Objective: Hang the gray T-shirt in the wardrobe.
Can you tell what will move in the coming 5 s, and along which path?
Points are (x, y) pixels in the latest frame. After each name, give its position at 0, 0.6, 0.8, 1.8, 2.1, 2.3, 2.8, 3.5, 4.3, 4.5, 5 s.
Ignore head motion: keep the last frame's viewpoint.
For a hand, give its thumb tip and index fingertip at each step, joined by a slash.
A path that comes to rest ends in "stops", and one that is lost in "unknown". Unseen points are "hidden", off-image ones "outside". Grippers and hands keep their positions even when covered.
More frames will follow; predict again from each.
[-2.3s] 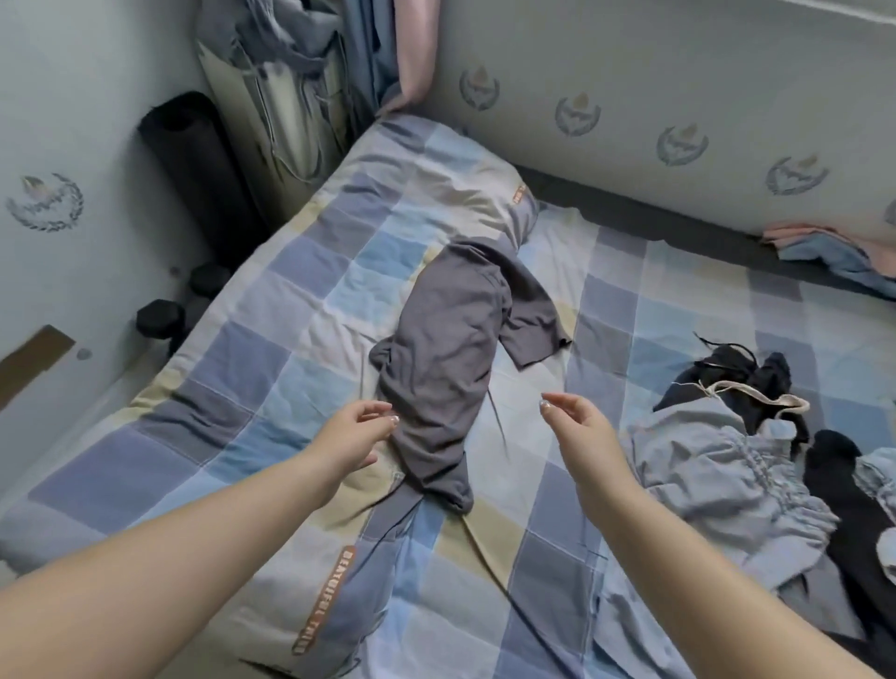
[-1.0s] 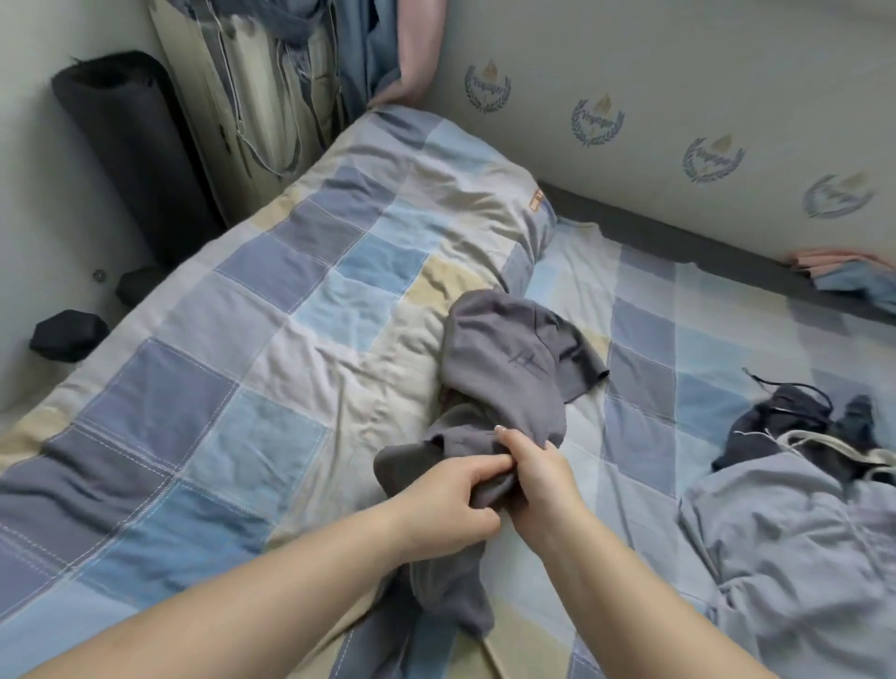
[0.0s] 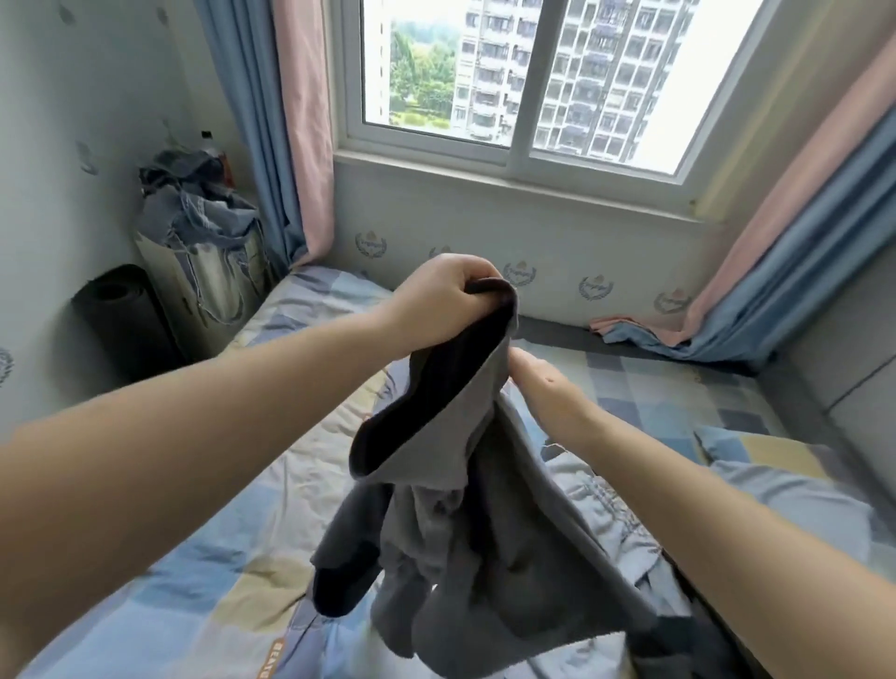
dark gray T-shirt: (469, 518) (454, 449) (452, 436) outside hidden hidden hidden hidden hidden hidden hidden
left hand: (497, 294)/(506, 302) (473, 284)/(467, 246) (420, 367)/(439, 320) unknown
right hand: (493, 339)/(467, 361) (533, 275)/(530, 261) (559, 207)/(559, 206) unknown

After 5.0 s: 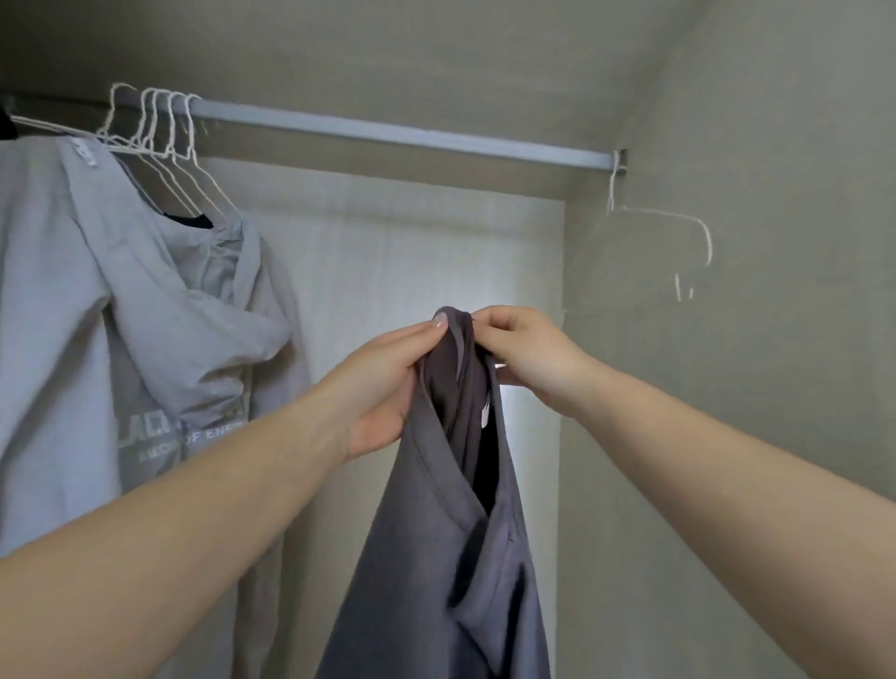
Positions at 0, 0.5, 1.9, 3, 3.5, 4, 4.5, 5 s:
dark gray T-shirt: (445, 532) (476, 426) (281, 588) outside outside outside outside (368, 634)
white wire hanger: (626, 245) (626, 245) (429, 385) (322, 544) (365, 546) (354, 555) (378, 529) (442, 471)
left hand: (444, 322)/(479, 332) (484, 255)/(501, 267) (320, 388)/(318, 398) (211, 503)/(216, 497) (260, 505)/(271, 500) (287, 510)/(283, 516) (368, 483)/(368, 482) (430, 434)/(420, 446)
right hand: (455, 328)/(449, 341) (688, 214)/(673, 186) (507, 402)/(492, 413) (435, 574)/(407, 599) (474, 550)/(448, 571) (461, 559)/(435, 586) (490, 556)/(468, 573) (414, 653)/(416, 592)

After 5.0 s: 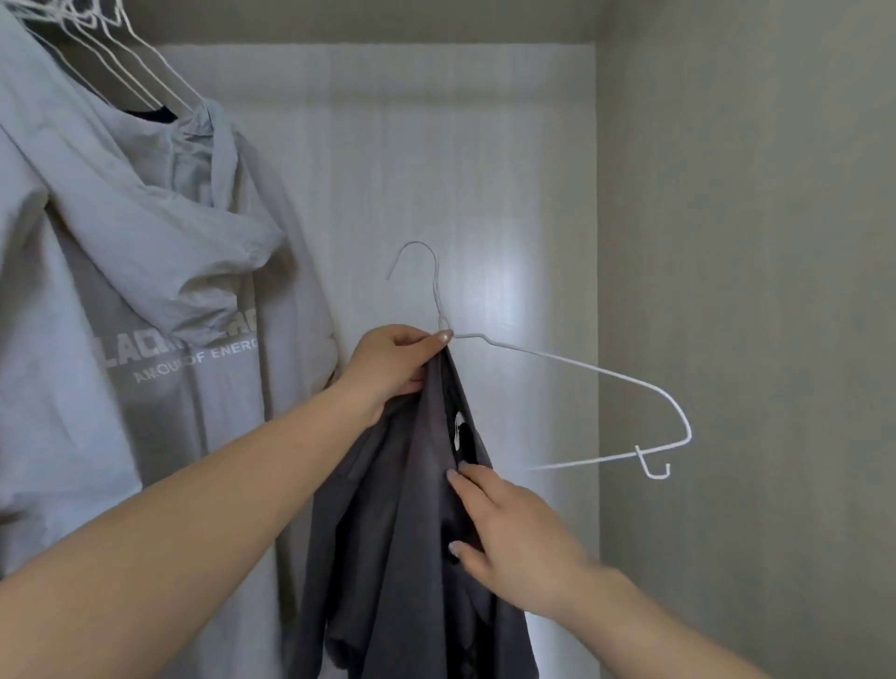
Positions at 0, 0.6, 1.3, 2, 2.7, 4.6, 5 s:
dark gray T-shirt: (406, 532) (407, 501) (425, 533) (470, 548) (447, 547) (91, 239) (90, 282)
white wire hanger: (469, 371) (458, 326) (401, 369) (472, 370) (421, 343) (118, 3) (137, 27)
left hand: (450, 331)/(442, 346) (440, 282)/(432, 304) (398, 349)/(376, 373) (382, 376)/(352, 403) (356, 349)/(351, 369) outside outside
right hand: (455, 547)/(452, 491) (454, 541)/(454, 451) (533, 435)/(559, 447) (559, 449)/(588, 449) (473, 415)/(451, 402) outside/(13, 18) (22, 20)/(66, 17)

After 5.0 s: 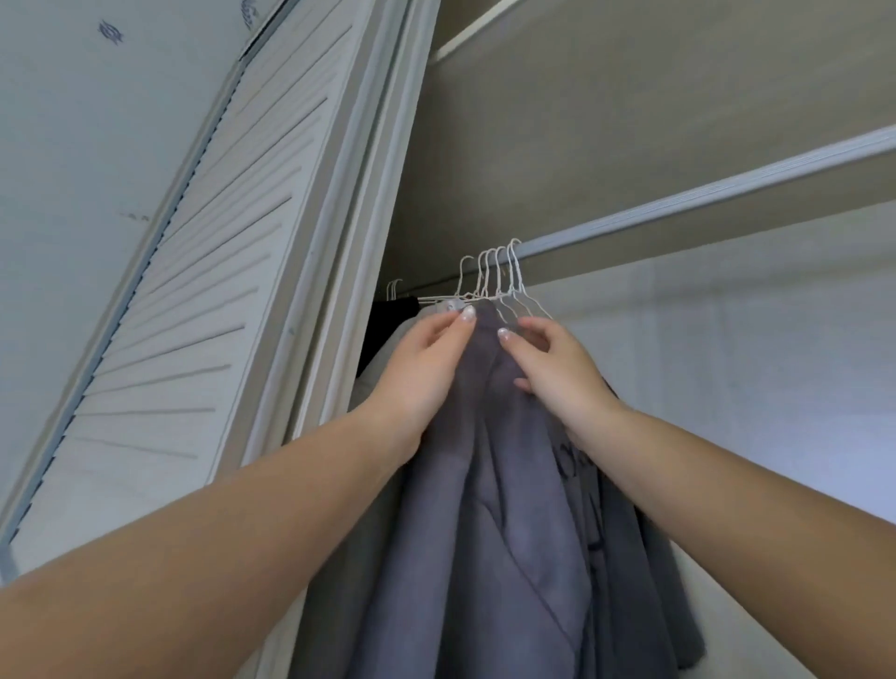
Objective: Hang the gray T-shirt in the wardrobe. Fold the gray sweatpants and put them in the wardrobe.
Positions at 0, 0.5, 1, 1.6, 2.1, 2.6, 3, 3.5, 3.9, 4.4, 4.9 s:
dark gray T-shirt: (511, 518) outside hidden hidden hidden hidden hidden hidden hidden hidden hidden
left hand: (479, 313)/(494, 326) outside unknown
right hand: (499, 329)/(512, 316) (412, 618)/(396, 632) unknown

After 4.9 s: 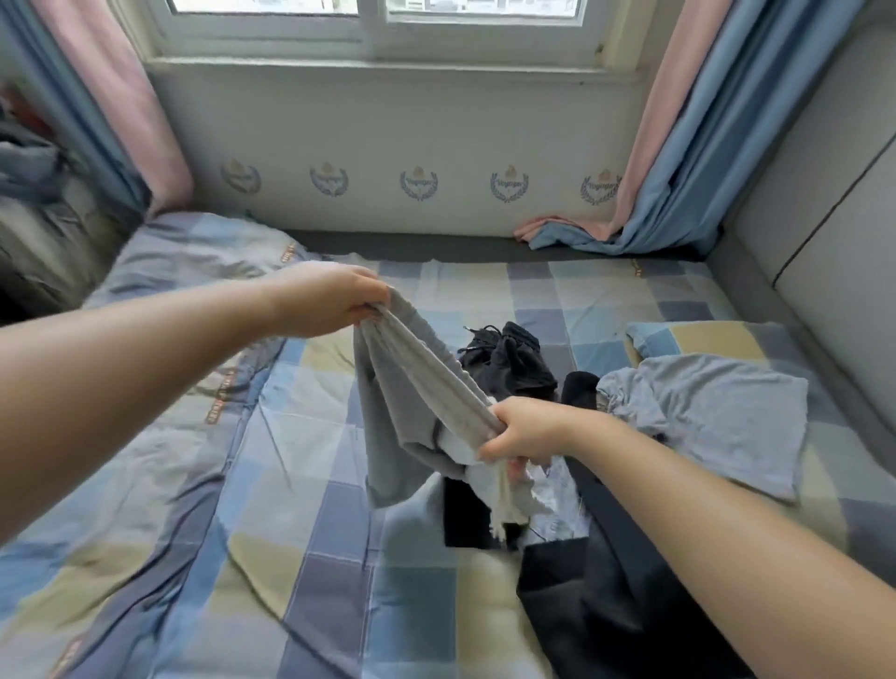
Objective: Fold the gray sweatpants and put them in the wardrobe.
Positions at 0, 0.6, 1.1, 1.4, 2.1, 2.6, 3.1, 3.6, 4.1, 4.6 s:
light gray drawstring sweat shorts: (427, 420) (137, 640) outside outside outside (301, 585) (343, 535) (340, 546) (317, 555) (361, 556)
left hand: (377, 308)/(383, 308) outside outside outside outside (216, 442)/(229, 432) (274, 461)/(272, 437) (246, 562)/(245, 512) (230, 574)/(246, 533) (264, 610)/(291, 577)
right hand: (476, 456)/(488, 446) (469, 598)/(475, 591) (374, 613)/(393, 620) outside outside (471, 468)/(464, 460) (414, 475)/(417, 450) (272, 493)/(270, 466) (252, 494)/(279, 467) (300, 474)/(329, 450)

